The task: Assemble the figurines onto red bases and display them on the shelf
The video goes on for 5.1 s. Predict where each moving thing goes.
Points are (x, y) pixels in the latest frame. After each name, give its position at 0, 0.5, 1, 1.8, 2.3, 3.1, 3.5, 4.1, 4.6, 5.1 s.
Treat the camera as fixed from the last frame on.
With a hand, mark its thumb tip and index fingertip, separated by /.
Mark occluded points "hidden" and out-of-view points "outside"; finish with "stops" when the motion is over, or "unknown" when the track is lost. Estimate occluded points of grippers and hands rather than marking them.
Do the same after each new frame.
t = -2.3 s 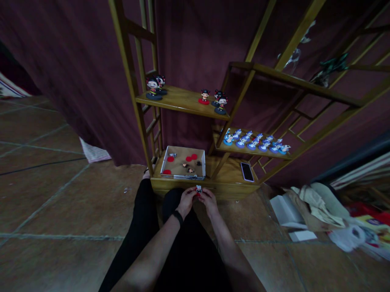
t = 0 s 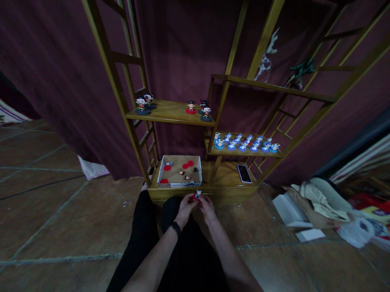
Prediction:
white cat figurine: (198, 195) (201, 195) (201, 195) (197, 195) (193, 186) (182, 167) (178, 166) (180, 163) (178, 164) (175, 162)
round red base: (195, 199) (197, 199) (196, 199) (196, 200) (193, 191) (183, 175) (178, 173) (179, 170) (176, 171) (173, 168)
left hand: (198, 203)/(196, 196) (199, 203)/(197, 196) (198, 204)/(196, 196) (197, 203)/(197, 195) (192, 192)/(191, 188) (179, 177)/(180, 171) (172, 173)/(180, 174) (182, 174)/(177, 166) (181, 176)/(175, 165) (178, 172)/(172, 163)
right hand: (200, 198)/(201, 198) (198, 197)/(199, 195) (198, 198)/(198, 195) (198, 198)/(196, 195) (197, 191)/(195, 188) (192, 177)/(186, 172) (188, 178)/(182, 173) (188, 174)/(184, 167) (185, 174)/(181, 166) (181, 173)/(179, 164)

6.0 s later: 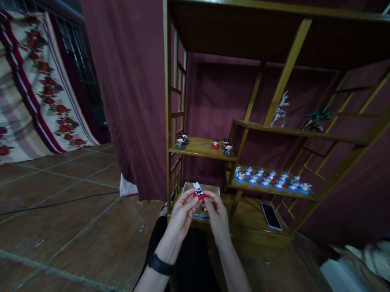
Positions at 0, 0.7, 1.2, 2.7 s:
left hand: (199, 198)/(197, 189) (197, 196)/(195, 187) (202, 190)/(199, 181) unknown
right hand: (207, 200)/(204, 193) (207, 201)/(204, 194) (207, 196)/(205, 189) (214, 209)/(211, 206)

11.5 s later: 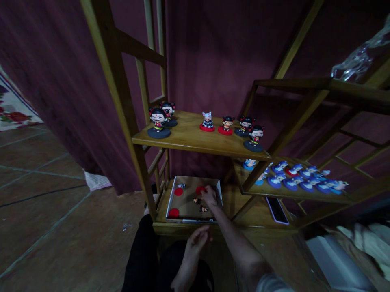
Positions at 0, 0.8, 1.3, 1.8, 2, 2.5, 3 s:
round red base: (204, 190) (196, 248) (194, 235) (201, 241) (211, 252) (222, 290) outside
white cat figurine: (182, 186) (182, 186) (181, 185) (193, 194) (208, 215) (217, 239) (216, 238)
left hand: (207, 234)/(208, 228) (201, 234)/(198, 229) (205, 235)/(204, 231) (201, 230)/(204, 229) (202, 234)/(205, 231) (208, 243)/(211, 239) (212, 251)/(212, 248)
right hand: (202, 191)/(202, 191) (205, 210)/(199, 208) (182, 189)/(179, 186) (194, 194)/(193, 192) (212, 219)/(210, 212) (217, 241)/(216, 230) (217, 242)/(215, 233)

